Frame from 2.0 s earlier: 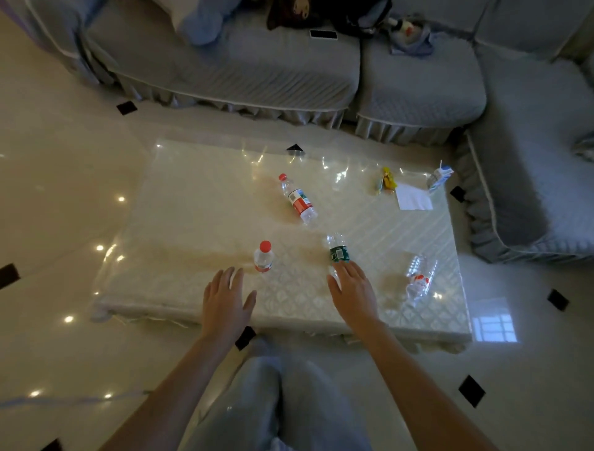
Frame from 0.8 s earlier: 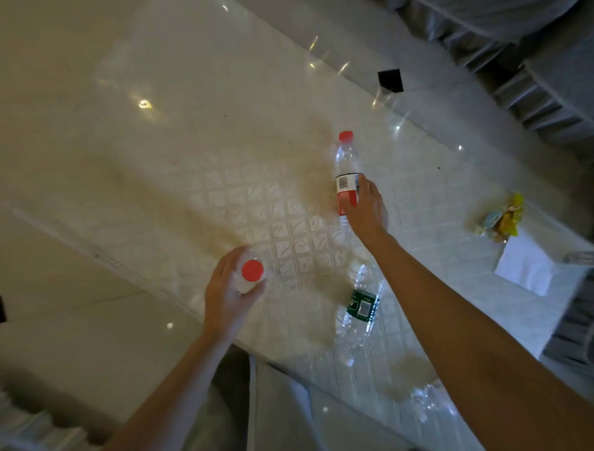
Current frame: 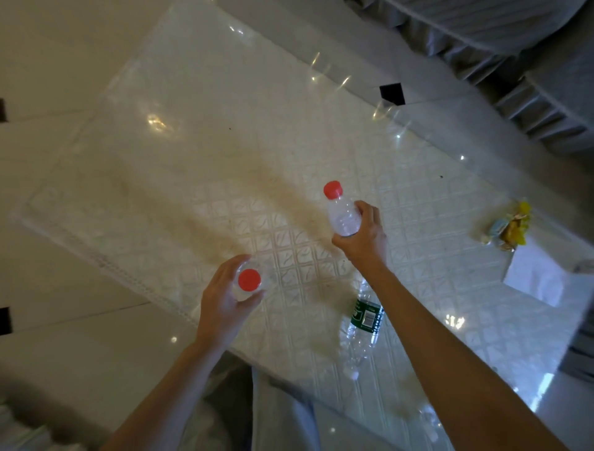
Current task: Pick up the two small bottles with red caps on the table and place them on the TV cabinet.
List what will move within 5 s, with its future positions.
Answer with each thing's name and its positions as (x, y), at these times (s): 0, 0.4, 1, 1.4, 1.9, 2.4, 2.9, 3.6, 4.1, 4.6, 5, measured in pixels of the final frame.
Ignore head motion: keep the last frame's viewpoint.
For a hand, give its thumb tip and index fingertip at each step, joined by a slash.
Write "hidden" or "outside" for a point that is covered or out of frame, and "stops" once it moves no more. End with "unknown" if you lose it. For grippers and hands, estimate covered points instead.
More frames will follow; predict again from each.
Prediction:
small red-capped bottle: (248, 282) (248, 283) (275, 329) (288, 407) outside outside outside outside outside outside outside
small red-capped bottle: (344, 216) (367, 267) (399, 323) outside outside outside outside outside outside outside outside
left hand: (270, 291)/(251, 259) (266, 298)/(252, 264) (299, 361)/(292, 312) outside/(321, 412) outside outside unknown
right hand: (333, 238)/(356, 206) (348, 280)/(374, 251) (377, 347)/(435, 321) outside outside unknown

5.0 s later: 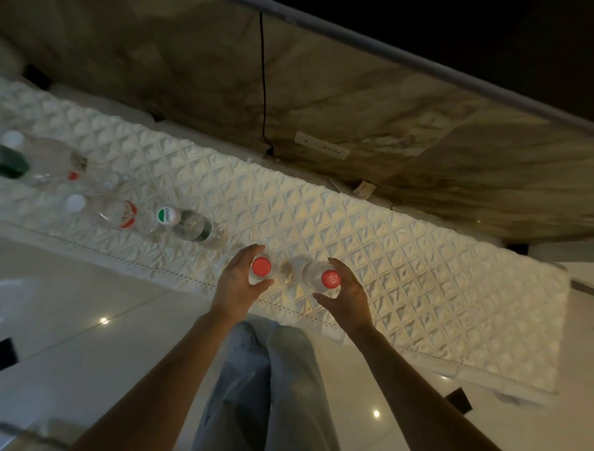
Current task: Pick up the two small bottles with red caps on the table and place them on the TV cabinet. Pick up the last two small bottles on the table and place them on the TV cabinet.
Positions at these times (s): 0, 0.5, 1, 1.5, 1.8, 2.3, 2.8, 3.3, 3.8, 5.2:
small red-capped bottle: (320, 276) (313, 295) stops
left hand: (272, 281)/(262, 247) (239, 296)/(226, 264) (29, 377)/outside outside outside outside outside outside outside outside
right hand: (314, 297)/(330, 261) (338, 289)/(349, 261) (216, 288)/(219, 248) (82, 365)/(75, 321) outside/(53, 449) outside outside unknown

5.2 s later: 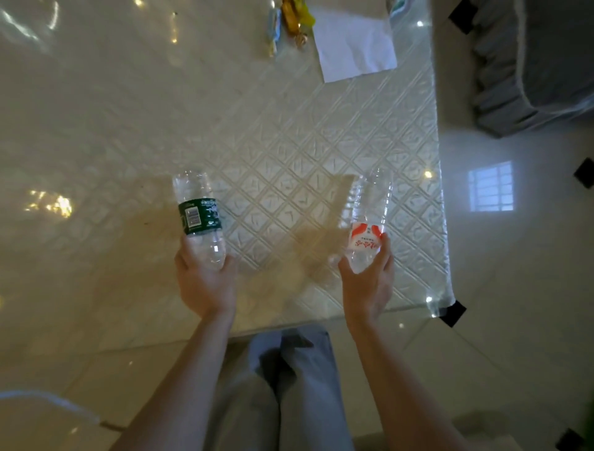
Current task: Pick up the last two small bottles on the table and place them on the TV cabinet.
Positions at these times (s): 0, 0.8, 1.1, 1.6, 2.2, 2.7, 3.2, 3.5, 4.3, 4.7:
small green-label bottle: (200, 219) (207, 177) (219, 174) (270, 155) hidden hidden hidden hidden hidden outside
white-capped bottle with red label: (368, 226) (389, 138) (387, 150) (578, 148) hidden hidden hidden hidden hidden hidden
left hand: (232, 255)/(187, 235) (227, 184)/(199, 151) (242, 181)/(209, 144) (342, 193)/(291, 82) unknown
right hand: (340, 256)/(384, 233) (372, 150)/(407, 108) (369, 166)/(405, 120) (538, 188)/outside unknown

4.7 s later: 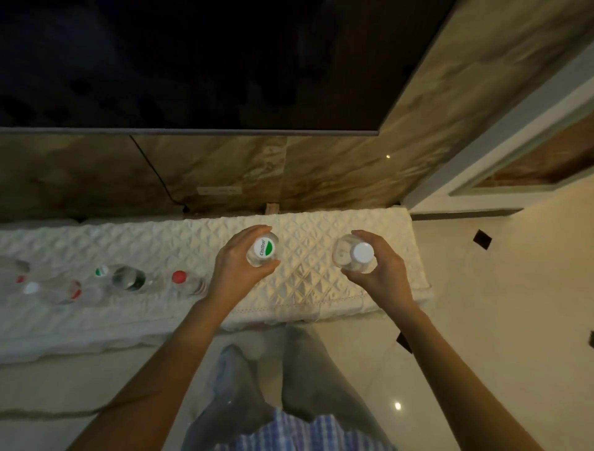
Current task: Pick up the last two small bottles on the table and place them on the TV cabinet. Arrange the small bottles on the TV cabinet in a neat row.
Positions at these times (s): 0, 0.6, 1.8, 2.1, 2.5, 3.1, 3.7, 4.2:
small green-label bottle: (263, 249) (277, 267) stops
white-capped bottle with red label: (353, 253) (318, 258) (316, 262) stops
left hand: (278, 262)/(267, 229) (293, 265)/(282, 244) (285, 268)/(276, 247) (282, 247)/(270, 228) (237, 214)/(219, 197) (65, 270)/(14, 252) outside outside
right hand: (340, 270)/(352, 233) (316, 262)/(317, 238) (311, 266)/(315, 243) (314, 239)/(314, 225) (298, 185)/(298, 172) (178, 183)/(178, 153) outside outside

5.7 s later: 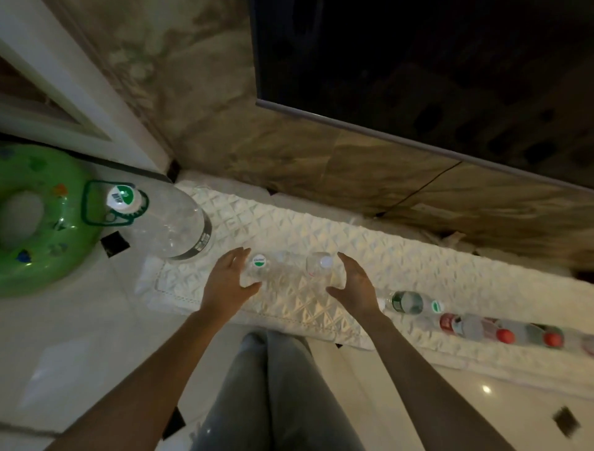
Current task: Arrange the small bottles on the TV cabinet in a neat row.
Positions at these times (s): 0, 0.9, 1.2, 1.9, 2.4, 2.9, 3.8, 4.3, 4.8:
small green-label bottle: (260, 265) (259, 267) (256, 271) (260, 280) stops
white-capped bottle with red label: (320, 265) (310, 267) (301, 275) (285, 285) stops
left hand: (260, 283)/(246, 248) (262, 277)/(262, 253) (259, 281)/(260, 258) (262, 288)/(266, 264) (259, 293)/(264, 267) (259, 293)/(264, 267) (259, 291)/(262, 263) (248, 290)/(250, 268) (310, 320)/(315, 296)
right hand: (326, 289)/(340, 255) (301, 277)/(312, 253) (292, 288)/(305, 264) (275, 294)/(288, 271) (274, 295)/(285, 271) (274, 295)/(286, 272) (275, 298)/(291, 271) (292, 308)/(307, 288) (367, 341)/(378, 329)

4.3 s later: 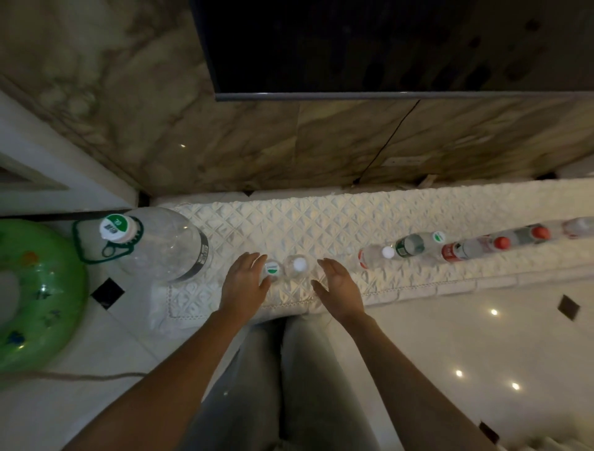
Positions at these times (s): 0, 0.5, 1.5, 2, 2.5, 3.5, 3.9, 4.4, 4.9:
white-capped bottle with red label: (375, 257) (375, 257) (376, 259) (380, 255) (388, 237) (270, 231) (268, 238) stops
small green-label bottle: (417, 244) (417, 244) (417, 244) (417, 244) (432, 236) (314, 217) (300, 231) (294, 241) (293, 240)
left hand: (268, 278)/(262, 258) (336, 283)/(332, 260) (386, 271)/(375, 245) (389, 265)/(375, 241) (396, 248)/(383, 218) (277, 242)/(266, 214) (274, 249)/(264, 223) (274, 254)/(268, 228) (275, 249)/(269, 231)
right hand: (314, 280)/(321, 258) (392, 284)/(397, 271) (428, 256)/(438, 226) (419, 253)/(421, 228) (436, 250)/(439, 223) (311, 229)/(316, 204) (295, 242)/(300, 217) (287, 250)/(292, 229) (289, 244)/(290, 230)

